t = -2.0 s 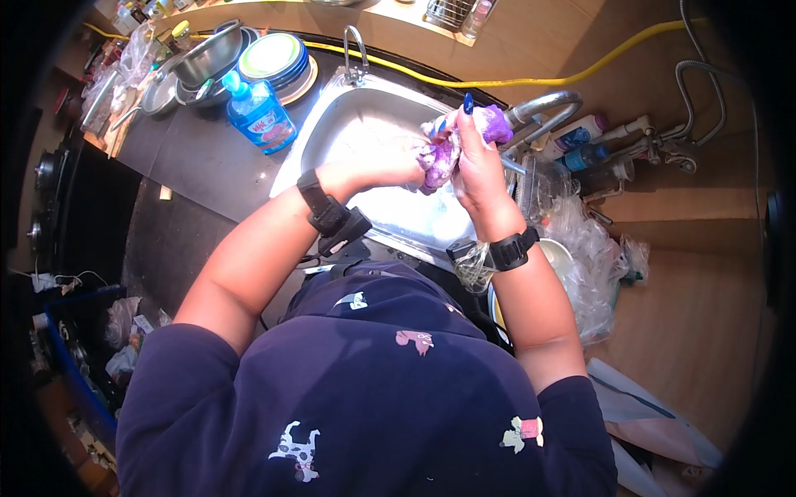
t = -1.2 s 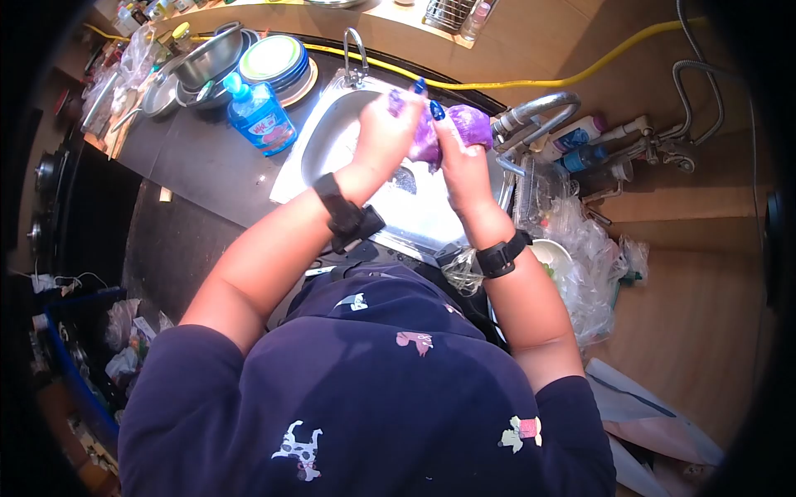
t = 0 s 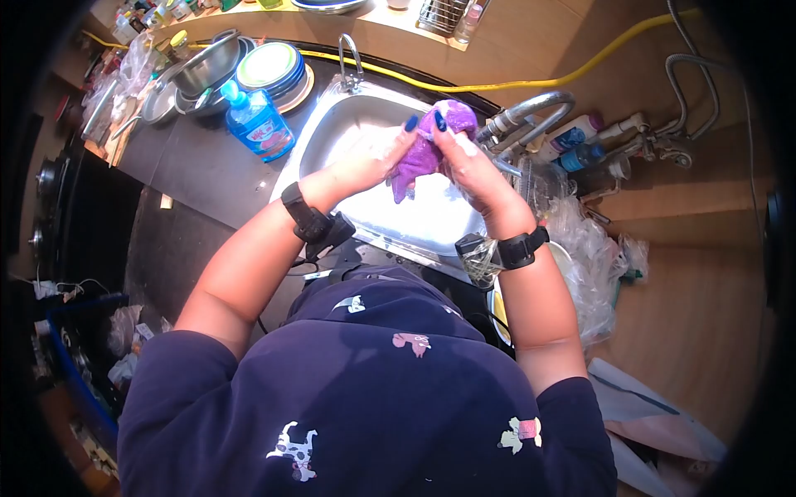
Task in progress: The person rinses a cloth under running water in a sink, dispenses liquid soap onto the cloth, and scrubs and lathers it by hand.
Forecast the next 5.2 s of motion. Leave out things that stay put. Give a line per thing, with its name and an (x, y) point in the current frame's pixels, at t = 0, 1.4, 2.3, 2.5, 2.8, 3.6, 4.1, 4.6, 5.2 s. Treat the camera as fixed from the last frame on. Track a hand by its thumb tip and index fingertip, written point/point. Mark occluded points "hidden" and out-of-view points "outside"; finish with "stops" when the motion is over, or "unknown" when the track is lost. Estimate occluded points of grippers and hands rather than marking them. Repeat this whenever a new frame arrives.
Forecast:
purple cloth: (429, 143) (427, 136) (433, 148) (437, 148) (444, 123) (419, 136) (426, 133) (410, 153) (420, 155)
left hand: (417, 133)/(419, 160) (431, 137)/(435, 144) (403, 153)/(395, 160) (389, 136)/(376, 149) (389, 75)/(399, 80) (370, 57)/(427, 69) (395, 82)/(411, 79) (420, 104)/(426, 122) (393, 103)/(419, 111)
right hand: (433, 129)/(417, 121) (418, 163)/(421, 149) (479, 131)/(464, 166) (486, 130)/(479, 155) (508, 134)/(492, 122) (443, 132)/(424, 130) (479, 119)/(464, 133) (422, 138)/(421, 142) (457, 129)/(443, 132)

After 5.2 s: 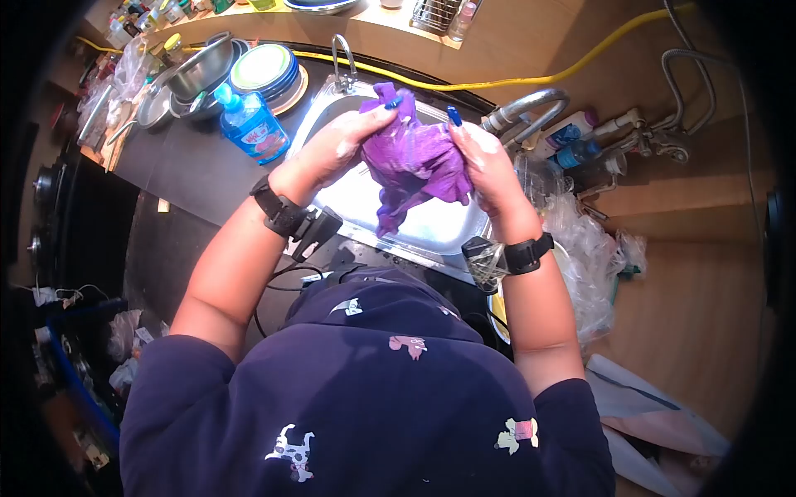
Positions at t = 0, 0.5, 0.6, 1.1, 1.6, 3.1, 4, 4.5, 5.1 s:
purple cloth: (414, 155) (432, 144) (427, 122) (406, 132) (418, 144) (442, 130) (442, 157) (443, 162) (436, 141)
left hand: (385, 104)/(412, 111) (418, 126)/(425, 126) (428, 118)/(441, 111) (412, 115)/(425, 97) (414, 108)/(431, 90) (429, 144)/(426, 111) (436, 163)/(433, 158) (437, 171)/(437, 162) (403, 124)/(406, 107)
right hand: (450, 129)/(437, 132) (468, 113)/(460, 120) (437, 124)/(437, 114) (418, 128)/(423, 123) (437, 115)/(431, 112) (467, 110)/(443, 90) (476, 97)/(466, 110) (478, 102)/(465, 105) (459, 121)/(458, 100)

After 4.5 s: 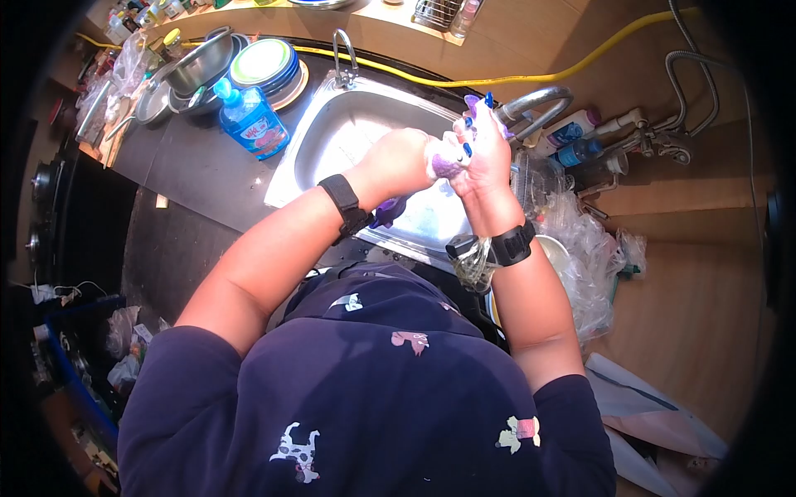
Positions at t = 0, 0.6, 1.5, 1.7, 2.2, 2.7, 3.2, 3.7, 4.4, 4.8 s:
purple cloth: (445, 159) (438, 137) (436, 130) (432, 130) (438, 155) (431, 189) (434, 185) (437, 161) (435, 144) (432, 142)
left hand: (439, 168)/(439, 159) (405, 120)/(408, 102) (441, 131)/(453, 98) (438, 129)/(449, 92) (418, 141)/(470, 144) (438, 155)/(449, 146) (423, 152)/(424, 142) (418, 148)/(420, 140) (440, 156)/(427, 145) (427, 150)/(418, 140)
right hand: (482, 99)/(469, 101) (463, 117)/(461, 97) (414, 171)/(407, 145) (415, 169)/(408, 151) (431, 164)/(415, 144) (418, 180)/(409, 170) (419, 176)/(418, 160) (422, 156)/(429, 151) (428, 146)/(440, 143) (430, 143)/(432, 137)

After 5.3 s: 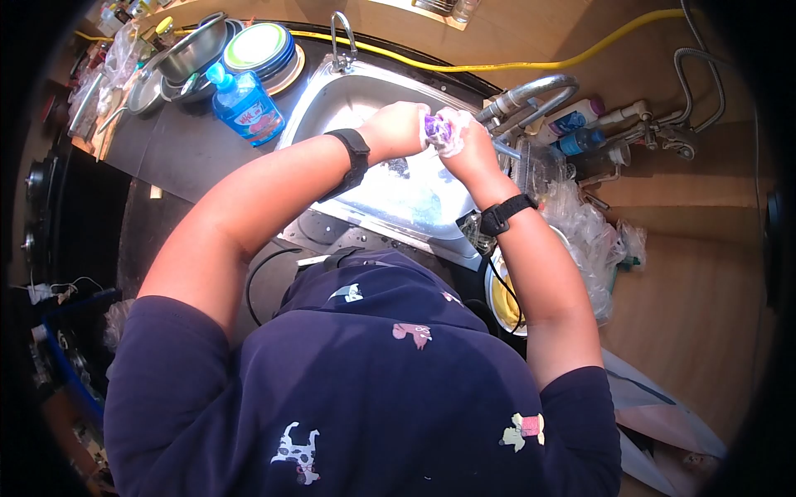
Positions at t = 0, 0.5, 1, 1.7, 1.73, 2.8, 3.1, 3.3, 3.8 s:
left hand: (429, 135)/(422, 126) (433, 139)/(421, 131) (431, 134)/(425, 120) (433, 136)/(420, 129) (433, 136)/(420, 129) (410, 152)/(414, 124) (419, 155)/(421, 122) (433, 161)/(430, 123) (435, 161)/(422, 141)
right hand: (437, 128)/(441, 127) (436, 132)/(442, 126) (437, 136)/(451, 103) (440, 133)/(443, 125) (440, 133)/(443, 126) (440, 141)/(437, 132) (449, 119)/(439, 131) (447, 127)/(446, 132) (454, 128)/(449, 144)

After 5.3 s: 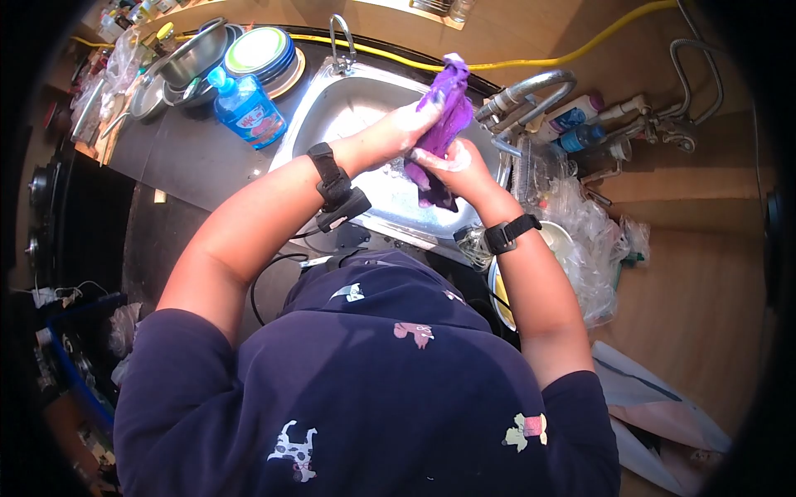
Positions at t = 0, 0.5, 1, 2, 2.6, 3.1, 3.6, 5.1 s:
purple cloth: (442, 128) (418, 144) (411, 149) (448, 161) (423, 131) (414, 131) (410, 141) (407, 126)
left hand: (440, 105)/(457, 114) (413, 115)/(420, 109) (419, 119)/(425, 97) (386, 107)/(405, 122) (384, 117)/(392, 120) (363, 101)/(381, 100) (399, 103)/(413, 97) (355, 88)/(370, 92)
right hand: (414, 158)/(418, 153) (434, 147)/(426, 138) (430, 137)/(422, 123) (469, 122)/(462, 126) (472, 123)/(465, 109) (489, 126)/(480, 120) (418, 167)/(417, 142) (470, 134)/(457, 138)

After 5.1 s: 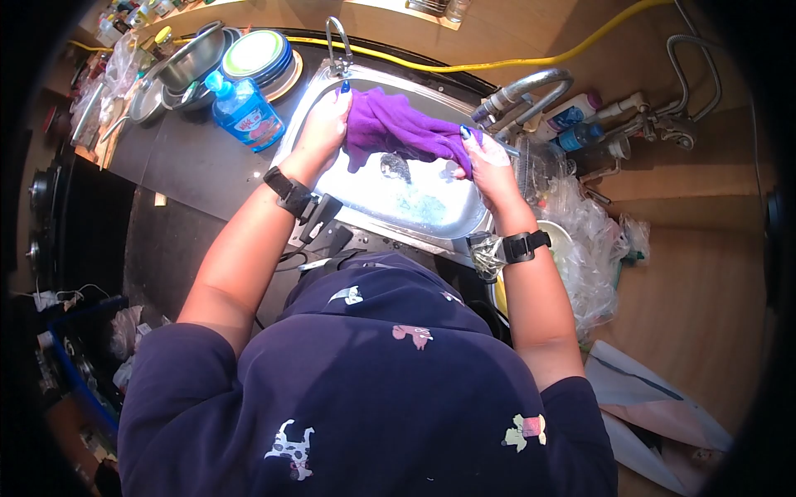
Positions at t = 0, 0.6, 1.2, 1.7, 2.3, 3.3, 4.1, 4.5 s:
purple cloth: (402, 128) (392, 132) (420, 144) (421, 144) (427, 144) (419, 131) (440, 134) (444, 125)
left hand: (350, 91)/(365, 95) (353, 90)/(374, 94) (382, 118)/(393, 125) (431, 177)/(444, 156) (437, 171)/(443, 148) (430, 177)/(437, 172) (438, 172)/(435, 162) (415, 153)/(411, 117)
right hand: (465, 134)/(453, 139) (421, 182)/(420, 150) (485, 143)/(472, 130) (443, 137)/(452, 119) (415, 159)/(415, 129) (402, 149)/(402, 115) (455, 105)/(445, 94) (476, 103)/(458, 89)

